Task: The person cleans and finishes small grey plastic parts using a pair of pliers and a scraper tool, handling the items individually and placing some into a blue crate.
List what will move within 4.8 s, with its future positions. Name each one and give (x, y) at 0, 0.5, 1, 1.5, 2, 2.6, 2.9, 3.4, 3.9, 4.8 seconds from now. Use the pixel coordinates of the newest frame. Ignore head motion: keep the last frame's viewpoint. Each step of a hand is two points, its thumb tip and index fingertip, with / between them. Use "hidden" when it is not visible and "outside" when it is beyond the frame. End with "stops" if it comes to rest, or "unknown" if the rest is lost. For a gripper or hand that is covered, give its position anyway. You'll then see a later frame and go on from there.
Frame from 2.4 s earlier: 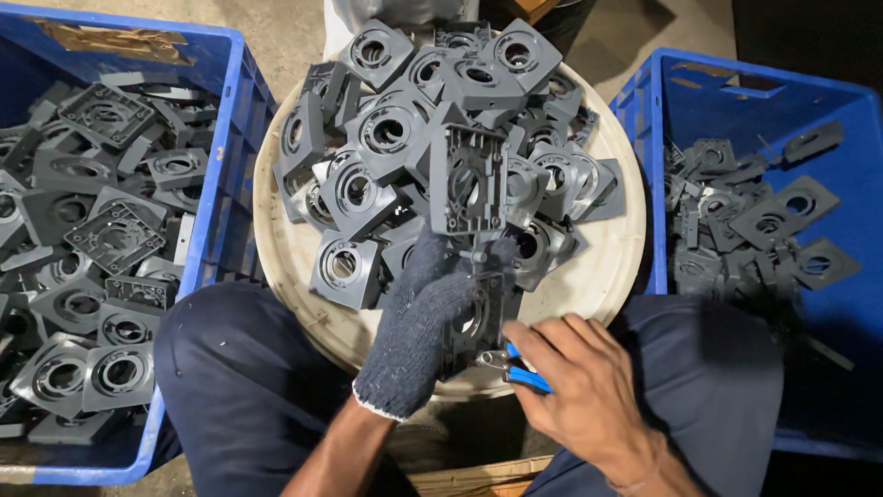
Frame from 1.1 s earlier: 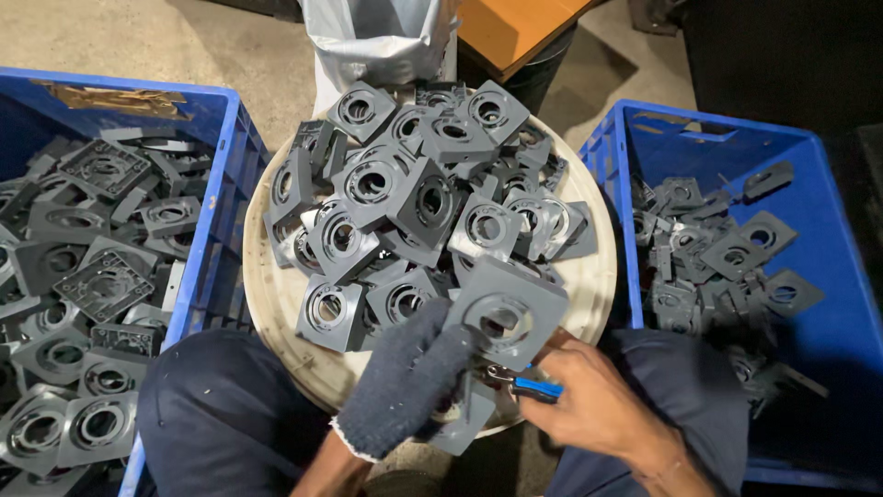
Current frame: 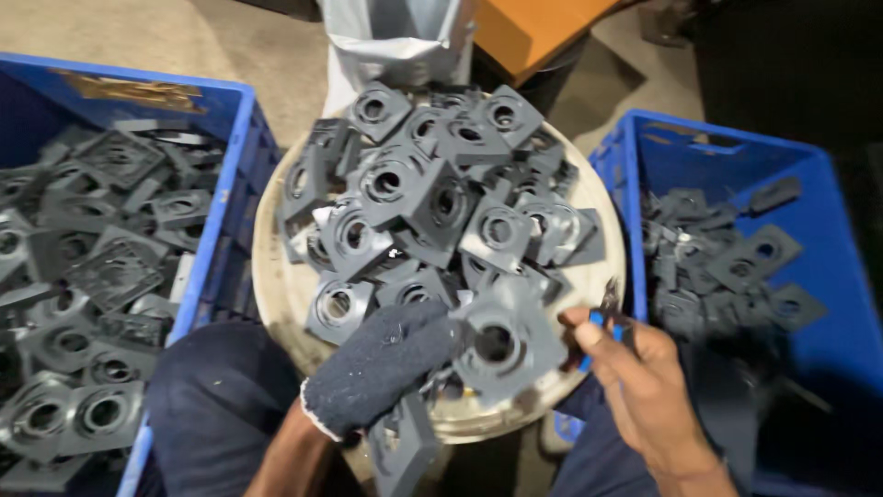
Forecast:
blue-handled pliers: (602, 326) (586, 354) (554, 359) (544, 374) (701, 321) outside (776, 457) hidden hidden hidden
grey square plastic part: (504, 342) (505, 318) (522, 297) stops
grey square plastic part: (402, 445) (487, 423) (445, 422) (474, 399) (496, 267) stops
grey plastic sprue: hidden hidden (526, 372) (525, 391) (572, 182) hidden hidden hidden hidden hidden
grey square plastic part: (417, 294) (417, 294) (417, 294) (417, 294) (417, 294) (417, 294) (424, 303) (436, 317) (369, 316) (408, 315)
left hand: (461, 336)/(464, 348) (507, 324)/(479, 273) (513, 388)/(522, 322) (496, 391)/(519, 353) (612, 157)/(594, 135) (530, 191)/(516, 153) (492, 332)/(480, 290) (469, 367)/(459, 290) (424, 350)/(415, 324) (451, 344)/(408, 288)
right hand: (581, 339)/(563, 331) (567, 351)/(560, 338) (557, 378)/(540, 322) (554, 392)/(540, 348) (676, 317)/(696, 297) (872, 446)/(879, 446) (751, 445)/(785, 448) (724, 489)/(731, 490) (481, 419)/(475, 398) (526, 329)/(523, 319)

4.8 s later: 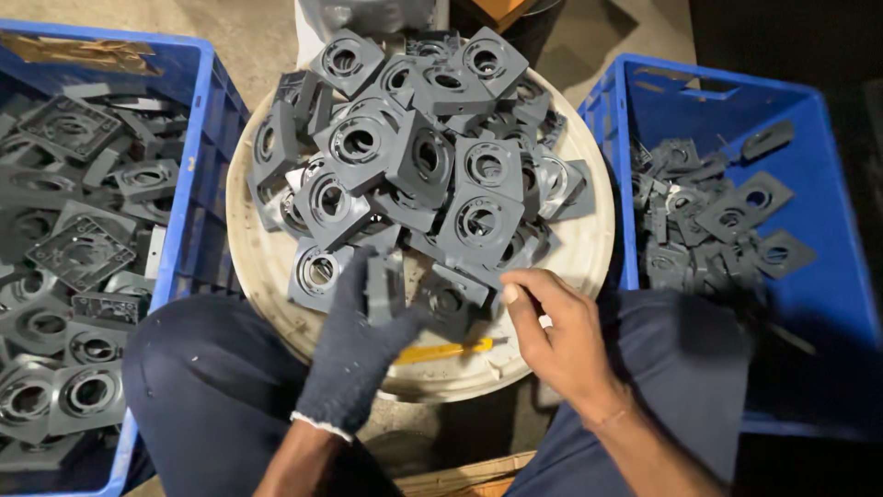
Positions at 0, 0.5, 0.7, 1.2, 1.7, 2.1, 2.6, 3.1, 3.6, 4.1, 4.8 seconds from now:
yellow scraper knife: (441, 351) (456, 349) (493, 334) (520, 283) (486, 302) (484, 305) (474, 335) (475, 352) (474, 401) (501, 302) (492, 293)
grey square plastic part: (384, 287) (391, 309) (433, 372) (458, 360) (441, 307) (460, 311) (444, 310) (441, 317) (446, 335) (452, 334) (455, 333)
left hand: (422, 318)/(372, 256) (412, 358)/(396, 276) (377, 445)/(391, 368) (453, 410)/(448, 313) (470, 348)/(435, 251) (482, 342)/(458, 254) (463, 354)/(430, 264) (458, 360)/(424, 264) (423, 309)/(454, 266) (496, 406)/(462, 277) (494, 433)/(468, 278)
right hand: (510, 295)/(506, 284) (485, 373)/(481, 357) (482, 349)/(481, 332) (535, 266)/(512, 261) (479, 313)/(474, 283) (449, 354)/(492, 294) (429, 354)/(477, 331) (433, 363)/(475, 352) (437, 394)/(456, 359) (506, 308)/(503, 298) (495, 294)/(494, 289)

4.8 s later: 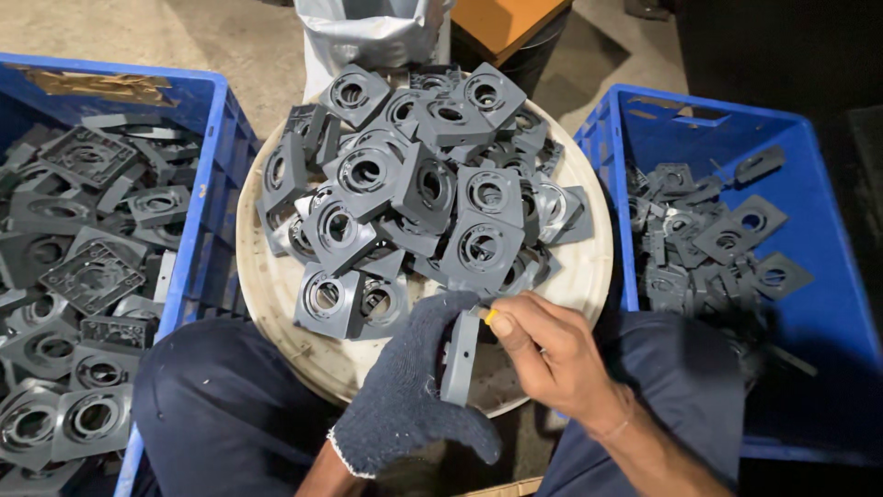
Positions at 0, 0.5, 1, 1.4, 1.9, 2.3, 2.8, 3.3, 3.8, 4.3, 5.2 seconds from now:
yellow scraper knife: (494, 318) (487, 365) (508, 358) (505, 329) (511, 338) (510, 364) (503, 321) (569, 311) (507, 310) (524, 341) (479, 367)
grey square plastic part: (459, 356) (444, 353) (457, 347) (453, 344) (428, 347) (405, 348) hidden hidden hidden hidden hidden
grey square plastic part: (425, 186) (425, 186) (425, 186) (425, 186) (425, 186) (425, 186) (429, 192) (476, 310) (445, 331) (467, 351) (455, 344)
left hand: (499, 452)/(473, 304) (479, 469)/(458, 295) (478, 435)/(446, 289) (429, 328)/(421, 278) (403, 325)/(403, 293) (378, 328)/(381, 294) (435, 186)/(391, 154) (475, 287)/(475, 262) (486, 384)/(444, 273) (492, 401)/(465, 306) (479, 384)/(440, 287)
right hand: (499, 319)/(497, 314) (494, 364)/(485, 351) (480, 370)/(475, 363) (508, 325)/(488, 348) (445, 404)/(482, 333) (434, 396)/(482, 371) (484, 324)/(498, 323) (526, 321)/(516, 298) (507, 321)/(489, 298) (455, 395)/(497, 334) (442, 377)/(484, 366)

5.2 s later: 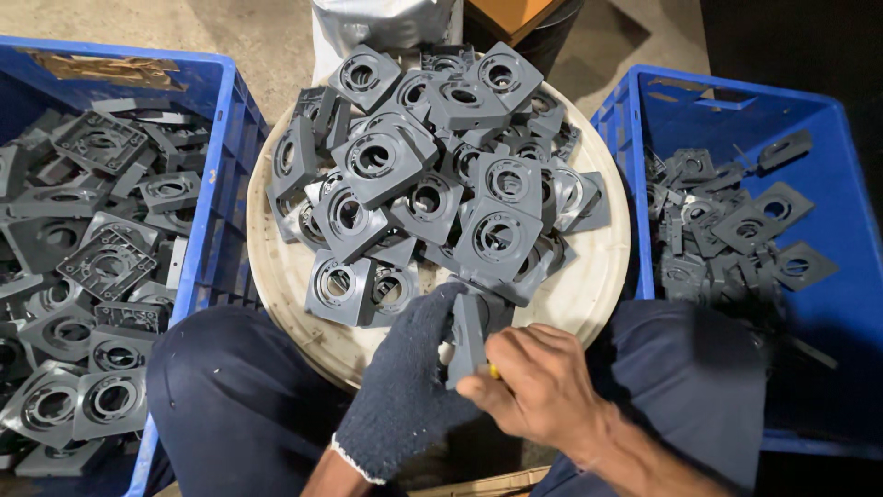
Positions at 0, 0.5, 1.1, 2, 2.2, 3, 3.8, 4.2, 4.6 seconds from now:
yellow scraper knife: (497, 370) (503, 396) (509, 322) (525, 316) (517, 322) hidden (536, 348) (572, 226) (537, 284)
grey square plastic part: (498, 237) (498, 237) (498, 237) (498, 237) (498, 237) (498, 237) (498, 237) (494, 241) (484, 276)
grey square plastic part: (468, 340) (452, 354) (482, 353) (486, 353) (483, 351) (461, 320) (442, 337) (24, 247) (36, 272)
left hand: (496, 388)/(456, 285) (444, 337)/(475, 305) (518, 438)/(496, 300) (522, 450)/(505, 292) (519, 450)/(502, 293) (442, 305)/(429, 253) (422, 321)/(416, 278) (298, 273)/(304, 231) (506, 327)/(430, 228)
right hand: (458, 381)/(501, 368) (472, 411)/(490, 365) (519, 334)/(510, 316) (532, 321)/(525, 313) (522, 327)/(515, 317) (515, 312)/(500, 311) (463, 385)/(506, 352) (527, 233)/(552, 212) (482, 299)/(503, 295)

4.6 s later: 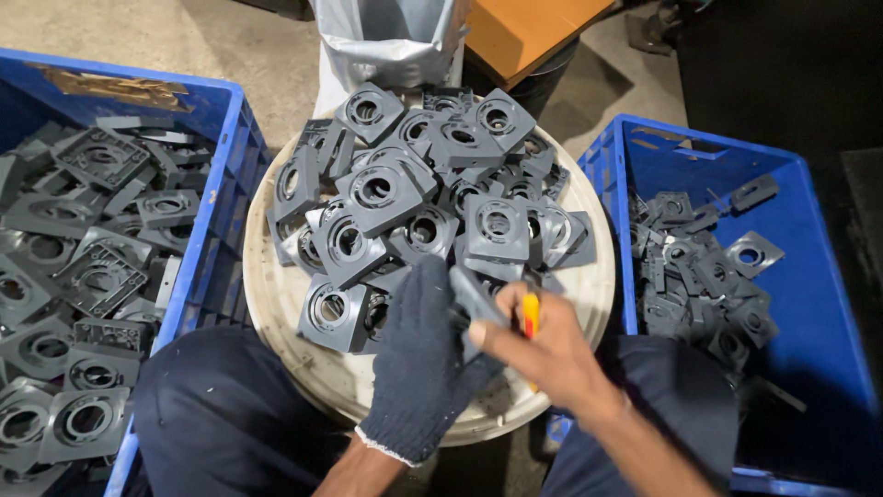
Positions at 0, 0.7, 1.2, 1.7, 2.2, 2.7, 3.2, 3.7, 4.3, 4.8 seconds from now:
yellow scraper knife: (530, 318) (498, 340) (490, 338) (516, 343) (499, 361) (484, 378) (490, 389) (505, 362) (520, 333) (555, 358)
grey square plastic part: (476, 306) (472, 356) (460, 349) (475, 354) (456, 336) (464, 349) (461, 357) (471, 365) (456, 346) (467, 362)
left hand: (499, 357)/(433, 261) (498, 398)/(464, 304) (482, 387)/(450, 301) (501, 409)/(460, 293) (482, 385)/(462, 294) (510, 427)/(480, 297) (501, 443)/(473, 301) (506, 454)/(478, 302) (441, 326)/(437, 286) (455, 338)/(453, 305)
right hand: (478, 329)/(498, 326) (465, 399)/(504, 341) (458, 387)/(501, 353) (486, 353)/(506, 365) (514, 346)/(505, 309) (505, 381)/(491, 367) (513, 389)/(498, 366) (506, 387)/(499, 381) (518, 348)/(512, 328) (483, 413)/(521, 356)

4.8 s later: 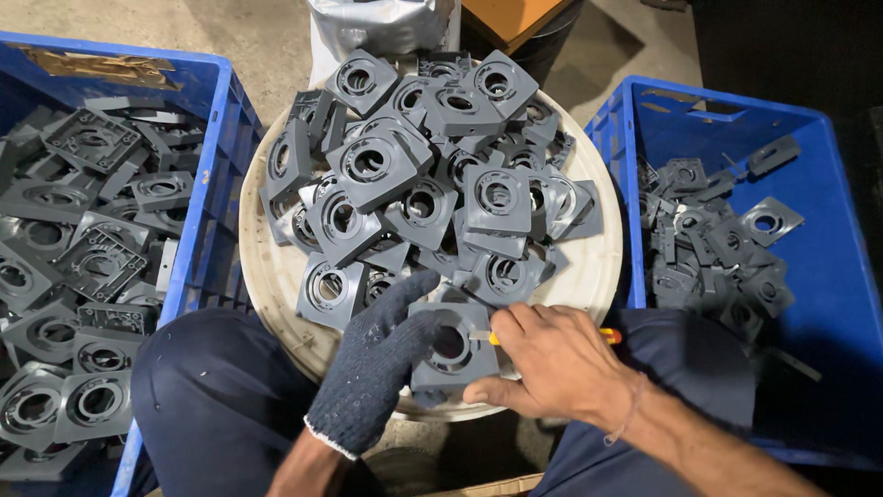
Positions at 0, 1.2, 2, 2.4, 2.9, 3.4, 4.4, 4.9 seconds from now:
yellow scraper knife: (545, 337) (540, 212) (500, 324) (528, 330) (489, 327) (543, 298) (517, 324) (521, 324)
grey square plastic part: (453, 344) (65, 197) stops
grey square plastic part: (497, 199) (486, 208) (455, 325) (472, 334) (462, 336) (483, 345) (422, 307) (430, 315)
left hand: (434, 320)/(437, 284) (476, 339)/(407, 239) (481, 378)/(456, 272) (484, 381)/(465, 277) (472, 390)/(448, 278) (469, 349)/(445, 271) (404, 302)/(387, 258) (407, 313)/(390, 266)
right hand: (469, 396)/(510, 336) (487, 218)/(516, 209) (481, 354)/(495, 314) (456, 384)/(504, 325) (447, 379)/(499, 337) (495, 325)/(506, 334) (437, 357)/(486, 321) (435, 366)/(490, 321)

